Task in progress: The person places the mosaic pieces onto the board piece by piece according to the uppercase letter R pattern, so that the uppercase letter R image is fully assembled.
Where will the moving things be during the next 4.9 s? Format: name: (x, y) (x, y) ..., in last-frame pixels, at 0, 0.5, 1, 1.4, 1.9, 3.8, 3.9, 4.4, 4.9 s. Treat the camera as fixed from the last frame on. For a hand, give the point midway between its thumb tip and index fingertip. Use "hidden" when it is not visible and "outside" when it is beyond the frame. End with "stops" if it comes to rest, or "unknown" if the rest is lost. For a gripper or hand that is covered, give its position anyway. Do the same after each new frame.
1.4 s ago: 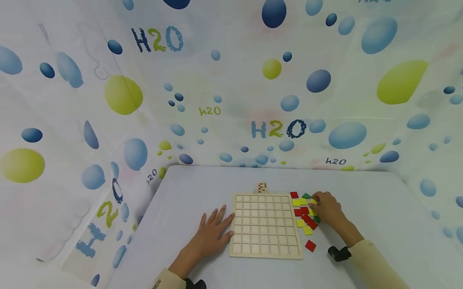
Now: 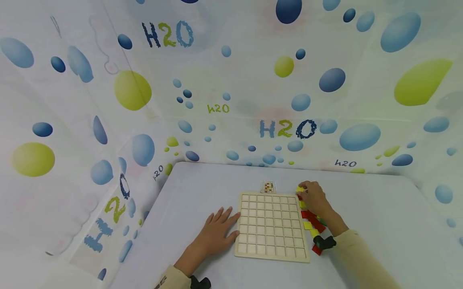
yellow square tile: (300, 189) (270, 200) (261, 205) stops
red square tile: (300, 197) (300, 197) (300, 197) (300, 197) hidden (305, 198) (305, 197) (301, 191) (282, 197)
right hand: (293, 190) (263, 201) (255, 206) (256, 207) (278, 195) (298, 200) (299, 199) (293, 193) (274, 198)

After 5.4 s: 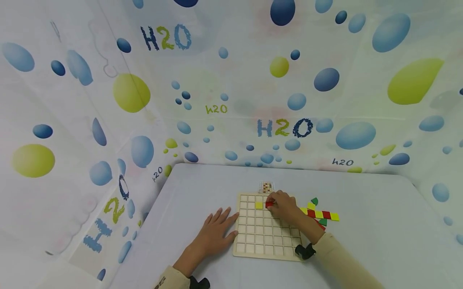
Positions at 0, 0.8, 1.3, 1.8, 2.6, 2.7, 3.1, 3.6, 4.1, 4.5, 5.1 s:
yellow square tile: (311, 206) (311, 206) (310, 204) (310, 202) (306, 196) (306, 196) (305, 198) (284, 203) (273, 210) stops
right hand: (262, 205) (262, 209) (296, 202) (304, 202) (299, 198) (298, 197) (296, 199) (276, 204) (267, 211) (266, 214) (299, 200)

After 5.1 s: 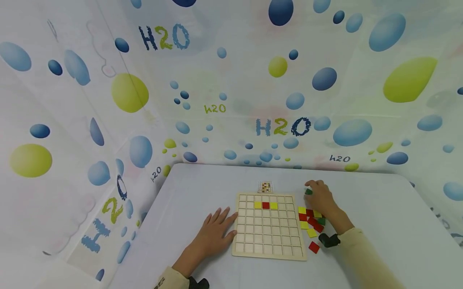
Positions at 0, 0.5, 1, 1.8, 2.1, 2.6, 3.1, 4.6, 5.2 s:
green quarter-circle tile: (309, 192) (307, 193) (306, 193) (297, 199) (287, 202) (282, 205) stops
red square tile: (325, 212) (325, 212) (325, 212) (325, 212) (325, 212) (325, 212) hidden (313, 195) (301, 194)
right hand: (298, 192) (300, 192) (298, 195) (288, 199) (279, 203) (274, 207) (295, 200) (305, 198) (292, 196)

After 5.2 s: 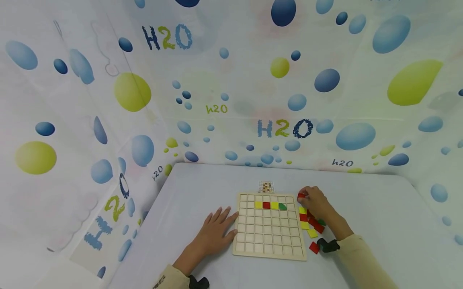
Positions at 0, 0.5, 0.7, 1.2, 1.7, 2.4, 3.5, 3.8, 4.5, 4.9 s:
red square tile: (302, 196) (272, 205) (264, 207) (259, 211) stops
yellow square tile: (303, 210) (303, 210) (303, 210) (303, 210) (303, 210) (303, 206) (302, 207) (297, 205) (268, 218) (266, 218)
right hand: (293, 197) (264, 206) (256, 210) (253, 215) (263, 214) (298, 208) (294, 208) (289, 206) (260, 220) (257, 221)

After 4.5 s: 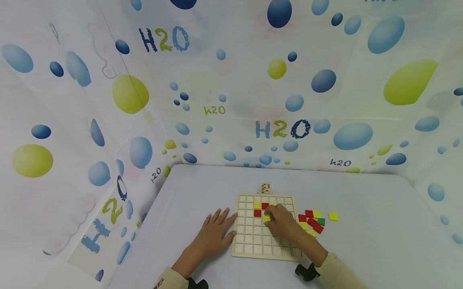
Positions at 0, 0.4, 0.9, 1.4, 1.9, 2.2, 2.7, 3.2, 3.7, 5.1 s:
yellow square tile: (267, 218) (264, 219) (258, 222) stops
red square tile: (309, 214) (309, 214) (309, 214) (309, 214) (309, 214) (309, 212) (309, 209) (308, 205) (307, 209) (266, 220)
right hand: (259, 220) (256, 221) (250, 224) (252, 224) (261, 223) (287, 212) (307, 212) (301, 207) (299, 210) (259, 222)

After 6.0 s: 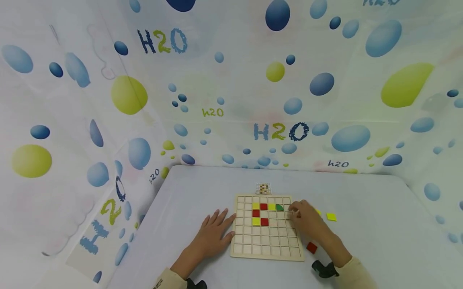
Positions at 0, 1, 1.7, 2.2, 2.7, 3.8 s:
yellow square tile: (318, 213) (304, 207) (294, 208) (277, 219) (273, 223) (273, 223)
right hand: (283, 214) (298, 209) (285, 209) (269, 220) (266, 226) (307, 217)

